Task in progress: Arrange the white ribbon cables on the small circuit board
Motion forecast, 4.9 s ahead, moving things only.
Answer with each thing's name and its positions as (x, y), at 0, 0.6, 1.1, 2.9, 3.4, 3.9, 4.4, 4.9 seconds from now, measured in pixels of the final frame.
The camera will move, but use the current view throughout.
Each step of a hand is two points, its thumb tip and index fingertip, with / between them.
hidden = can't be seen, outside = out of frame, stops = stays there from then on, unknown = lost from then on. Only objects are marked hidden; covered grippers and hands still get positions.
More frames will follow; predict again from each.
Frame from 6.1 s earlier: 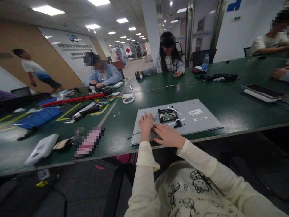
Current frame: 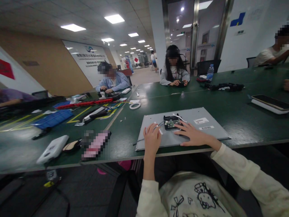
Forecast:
grey flat display panel: (182, 128) (204, 114) (228, 113) (234, 112) stops
small circuit board with black frame and wires: (173, 122) (173, 122) (173, 122) (222, 103) (220, 103) (219, 104) (222, 97) (193, 106)
left hand: (157, 132)/(161, 128) (161, 132)/(162, 133) (157, 132)/(159, 141) stops
right hand: (181, 146)/(174, 133) (187, 118)/(189, 112) (201, 109)/(207, 107) (236, 102)/(235, 102) unknown

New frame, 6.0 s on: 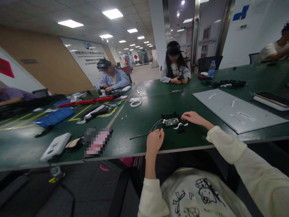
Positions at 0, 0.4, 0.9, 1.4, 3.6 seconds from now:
left hand: (163, 130)/(162, 138) (163, 130)/(162, 138) (163, 130)/(163, 138) (165, 126)/(168, 132) (173, 123)/(174, 125)
right hand: (183, 117)/(182, 119) (181, 123)/(182, 124) (182, 124)/(183, 125) (181, 123)/(182, 123) (234, 100)/(235, 99)

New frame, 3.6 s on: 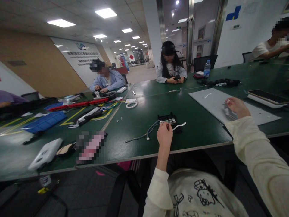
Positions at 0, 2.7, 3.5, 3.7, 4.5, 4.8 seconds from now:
white ribbon strip: (208, 95) hidden (161, 133) (162, 131) (157, 122) (157, 122)
white ribbon strip: (225, 105) (163, 135) (164, 139) (162, 138) (155, 125) (156, 124)
left hand: (169, 125)/(170, 127) (170, 129)/(171, 127) (171, 129)/(171, 124) (168, 127)/(169, 124) (169, 129)/(166, 116) (169, 129)/(166, 115)

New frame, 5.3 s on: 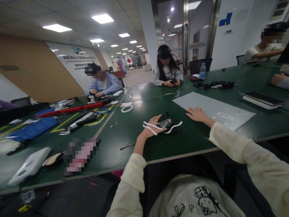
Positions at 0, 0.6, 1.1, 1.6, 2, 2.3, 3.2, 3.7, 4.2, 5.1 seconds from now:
grey flat display panel: (212, 110) (183, 119) (182, 124) (173, 124) (170, 126) stops
small circuit board with black frame and wires: (164, 122) (160, 116) (163, 116) (170, 117) (168, 120) stops
white ribbon strip: (153, 125) (146, 122) (150, 121) (158, 117) (157, 122) (159, 122) stops
white ribbon strip: (150, 129) (143, 126) (146, 125) (155, 120) (154, 125) (156, 125) stops
curled white ribbon strip: (174, 127) (169, 121) (172, 123) (178, 122) stops
left hand: (166, 130)/(162, 115) (159, 124)/(156, 109) (163, 125)/(160, 110) (169, 124)/(167, 110) (169, 127)/(165, 115) (170, 127)/(166, 115) (169, 126)/(169, 119) (168, 125)/(169, 119) (169, 126)/(168, 119) (167, 122)/(170, 119)
right hand: (186, 114)/(186, 109) (168, 136)/(164, 128) (197, 123)/(197, 116) (192, 119)/(188, 113) (189, 119)/(184, 114) (189, 119)/(184, 114) unknown

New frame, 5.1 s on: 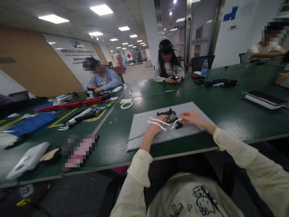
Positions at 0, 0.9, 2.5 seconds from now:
white ribbon strip: (159, 121) (161, 122) (170, 124)
white ribbon strip: (157, 124) (160, 127) (167, 128)
curled white ribbon strip: (177, 121) (178, 116) (190, 114)
left hand: (167, 119)/(170, 117) (171, 118)/(172, 122) (172, 124)/(172, 121)

